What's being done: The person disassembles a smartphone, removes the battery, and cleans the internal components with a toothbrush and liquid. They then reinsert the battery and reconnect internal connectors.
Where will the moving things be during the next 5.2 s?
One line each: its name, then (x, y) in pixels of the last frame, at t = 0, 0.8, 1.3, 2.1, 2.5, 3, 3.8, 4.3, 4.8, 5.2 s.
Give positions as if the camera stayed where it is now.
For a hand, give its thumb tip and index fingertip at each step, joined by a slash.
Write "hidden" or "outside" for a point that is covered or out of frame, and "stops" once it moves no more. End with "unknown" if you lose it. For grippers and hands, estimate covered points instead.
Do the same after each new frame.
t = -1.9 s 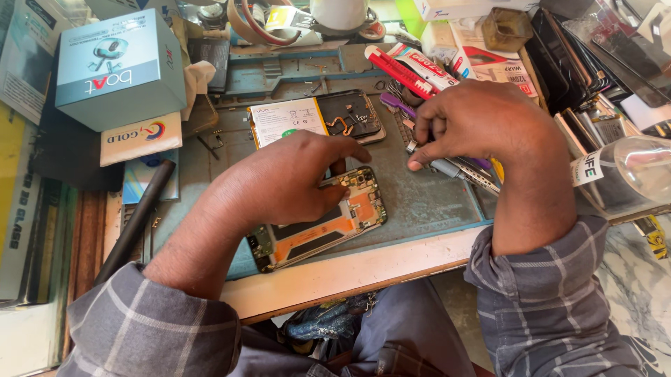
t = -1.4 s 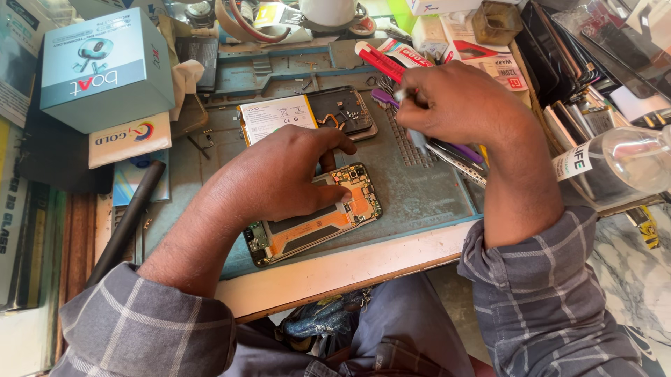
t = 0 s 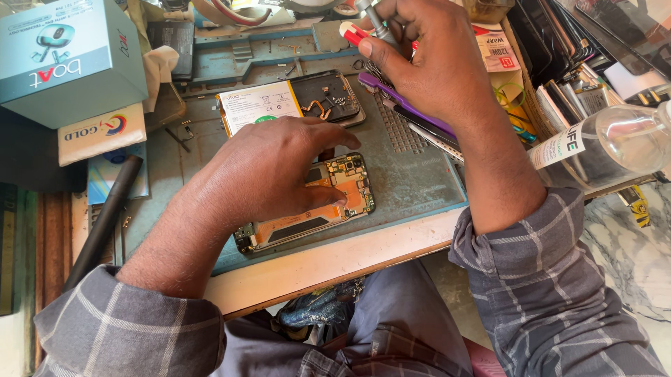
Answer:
silver precision screwdriver: (380, 26) (380, 25) (380, 26) (376, 20) (373, 22) (364, 29) (370, 26) (362, 37) (360, 38) (366, 33)
left hand: (341, 200)/(350, 145) (338, 205)/(349, 151) (338, 202)/(342, 146) (336, 201)/(338, 154) (328, 179)/(328, 137) (330, 183)/(328, 142) (302, 103)/(290, 99) (311, 100)/(295, 92) (312, 97)/(298, 97) (308, 91)/(298, 89)
right hand: (365, 48)/(380, 30) (362, 42)/(376, 25) (366, 42)/(379, 24) (369, 30)/outside (364, 34)/outside (358, 44)/outside (364, 37)/outside (361, 47)/outside (361, 50)/outside (374, 42)/outside

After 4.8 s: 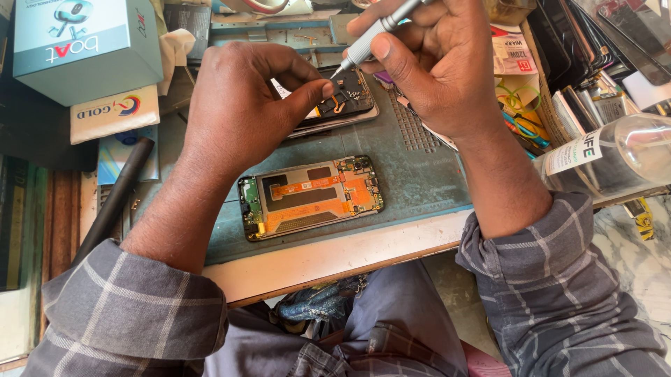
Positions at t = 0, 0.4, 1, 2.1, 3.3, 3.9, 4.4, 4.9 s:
silver precision screwdriver: (384, 25) (390, 20) (402, 20) (417, 18) (412, 23) (406, 28) (412, 22) (415, 20)
left hand: (328, 88)/(314, 87) (325, 81)/(316, 79) (327, 87)/(329, 85) (326, 81)/(336, 82) (331, 86)/(340, 87) (331, 89)/(342, 98) (333, 86)/(333, 86) (333, 83)/(332, 84)
right hand: (381, 42)/outside (394, 35)/outside (399, 35)/outside (412, 34)/outside (405, 37)/outside (401, 46)/outside (403, 36)/outside (407, 32)/outside

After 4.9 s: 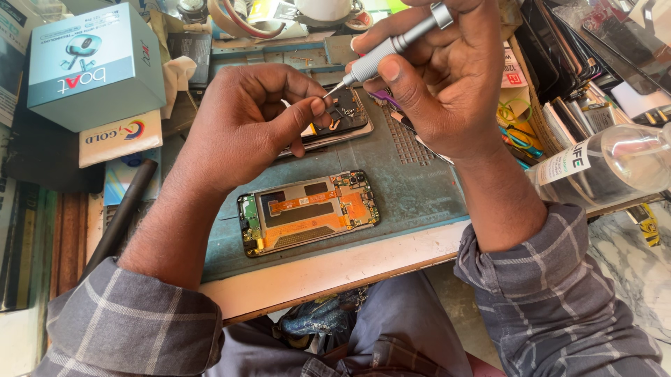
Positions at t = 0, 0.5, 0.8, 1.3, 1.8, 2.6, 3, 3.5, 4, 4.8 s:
left hand: (322, 106)/(323, 106) (320, 106)/(327, 109) (320, 109)/(325, 112) (321, 105)/(326, 109) (318, 101)/(327, 104) (320, 98)/(330, 99) (318, 96)/(331, 99) (316, 96)/(331, 96) (320, 105)/(324, 101) (327, 110)/(318, 120)
right hand: (387, 58)/outside (384, 61)/outside (384, 67)/(410, 0) (380, 71)/(419, 9) (384, 63)/(427, 7) (385, 62)/(426, 1) (386, 62)/(426, 2) (388, 59)/outside (387, 62)/(424, 1) (386, 67)/(422, 6)

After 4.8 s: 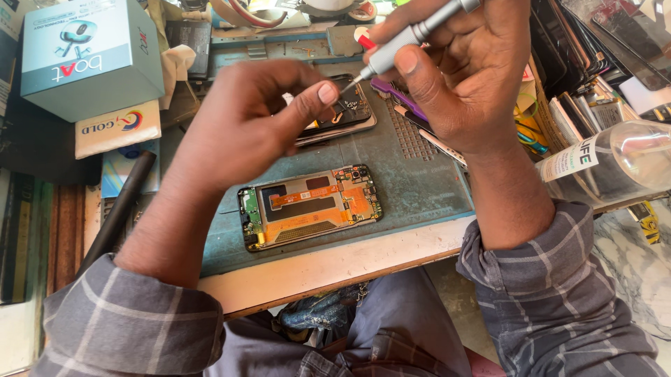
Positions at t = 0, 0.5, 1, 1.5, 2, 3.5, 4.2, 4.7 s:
silver precision screwdriver: (415, 35) (380, 76) (407, 141) (377, 188) (368, 199) (362, 205) (352, 206) (352, 203)
left hand: (334, 99)/(324, 109) (323, 228)/(298, 167) (323, 229)/(309, 162) (322, 232)/(312, 165) stops
right hand: (400, 55)/outside (369, 96)/(374, 25) (395, 154)/(412, 94) (374, 200)/(376, 157) (368, 210)/(362, 175) (383, 260)/(357, 203) (367, 218)/(352, 189) (375, 227)/(353, 189)

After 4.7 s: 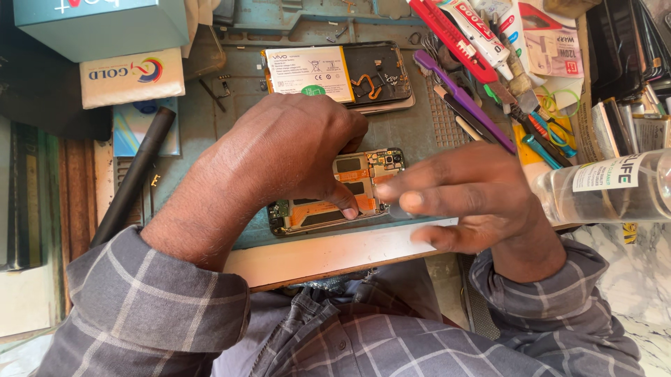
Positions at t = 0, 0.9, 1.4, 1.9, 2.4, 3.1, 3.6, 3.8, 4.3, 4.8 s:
silver precision screwdriver: (399, 209) (400, 211) (399, 209) (478, 140) (444, 12) (453, 10) (450, 2) (448, 4) (442, 5) outside
left hand: (347, 218)/(345, 146) (347, 219)/(346, 147) (348, 218)/(348, 144) (353, 210)/(347, 145) (349, 197)/(341, 148) (346, 197)/(347, 145) (347, 197)/(347, 147) (349, 198)/(348, 149) (348, 197)/(350, 148) (353, 200)/(349, 147)
right hand: (415, 235)/(407, 200) (405, 226)/(402, 206) (404, 236)/(410, 198) (439, 161)/(497, 87) (403, 37)/outside (424, 27)/(463, 10) (422, 23)/outside (425, 21)/outside (418, 17)/outside (424, 10)/outside

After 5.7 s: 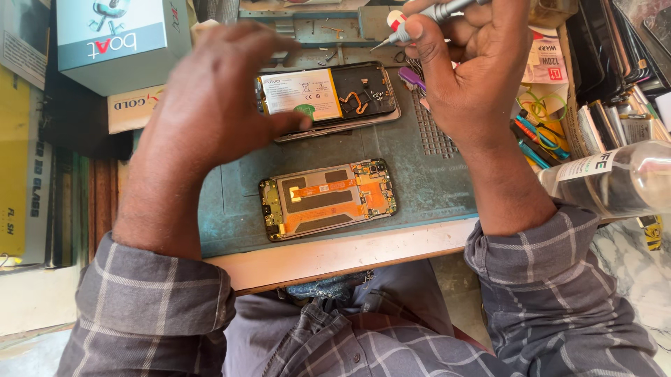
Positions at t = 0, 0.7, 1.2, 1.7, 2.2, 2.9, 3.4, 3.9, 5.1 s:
silver precision screwdriver: (432, 15) (436, 19) (434, 11) (430, 13) (430, 15) (431, 17) (427, 20) (425, 28) (407, 47)
white phone battery with green sticker: (300, 95) (306, 87) (297, 19) (290, 16) (306, 57) (305, 84) stops
left hand: (301, 122)/(290, 53) (295, 110)/(287, 48) (285, 55)/(258, 10) (280, 49)/(256, 13) (299, 82)/(277, 28) (298, 107)/(282, 55) (290, 118)/(280, 63) (306, 93)/(295, 53) (322, 81)/(316, 63)
right hand: (417, 23)/outside (417, 19)/outside (425, 15)/outside (427, 13)/outside (427, 14)/outside (423, 19)/outside (416, 26)/(449, 2) (402, 38)/(433, 10) (389, 59)/(425, 13)

